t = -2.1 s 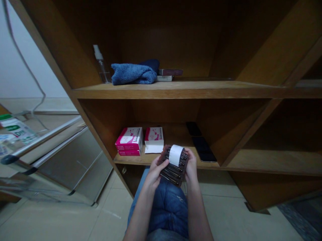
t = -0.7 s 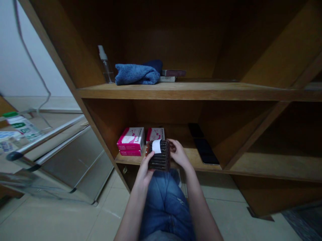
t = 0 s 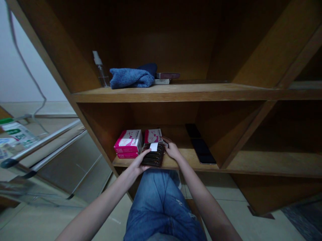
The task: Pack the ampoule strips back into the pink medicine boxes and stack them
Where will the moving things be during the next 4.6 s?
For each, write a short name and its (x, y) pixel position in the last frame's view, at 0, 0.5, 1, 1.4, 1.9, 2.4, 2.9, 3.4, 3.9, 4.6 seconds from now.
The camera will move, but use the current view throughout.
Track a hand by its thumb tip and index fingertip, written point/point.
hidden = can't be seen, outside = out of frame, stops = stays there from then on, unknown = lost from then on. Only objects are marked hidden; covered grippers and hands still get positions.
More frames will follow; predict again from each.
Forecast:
brown ampoule strips with white leaflet: (153, 154) (154, 152) (155, 151) (155, 150) (156, 148) (156, 146) (156, 143) (157, 142) (159, 142) hidden
left hand: (152, 150)/(153, 152) (152, 148)/(153, 150) (150, 147)/(151, 147) (151, 146)/(151, 146) (154, 144)/(150, 140) (162, 159)/(164, 155) (163, 156)/(164, 149) (165, 154)/(164, 146) (157, 152)/(154, 141) (157, 145)/(152, 136)
right hand: (164, 146)/(160, 137) (165, 146)/(161, 141) (167, 145)/(164, 141) (167, 145)/(164, 141) (168, 144)/(165, 140) (168, 145)/(165, 141) (168, 145)/(165, 142) (168, 144)/(165, 142) (170, 139)/(167, 138) (165, 142)/(163, 140)

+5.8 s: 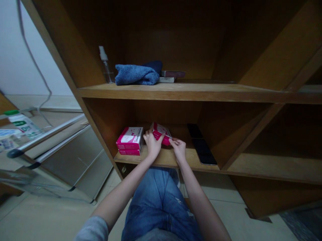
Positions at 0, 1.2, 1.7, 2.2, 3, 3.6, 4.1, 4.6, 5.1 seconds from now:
pink and white medicine box: (162, 134) (128, 130) stops
left hand: (163, 133)/(155, 128) (126, 147)/(117, 138) unknown
right hand: (169, 138)/(169, 138) (143, 156)/(140, 151) outside/(166, 240) (166, 239)/(167, 239) (160, 230)/(154, 213) (146, 156)/(151, 137) (147, 171)/(143, 173) (152, 177)/(152, 178) (154, 183)/(152, 178)

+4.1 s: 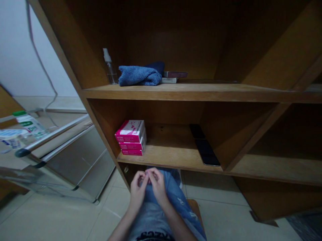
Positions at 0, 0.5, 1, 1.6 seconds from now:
left hand: (147, 175)/(146, 179) (158, 185)/(157, 186) stops
right hand: (149, 171)/(146, 173) (155, 178)/(155, 178) (157, 184)/(155, 179) (157, 185)/(155, 179)

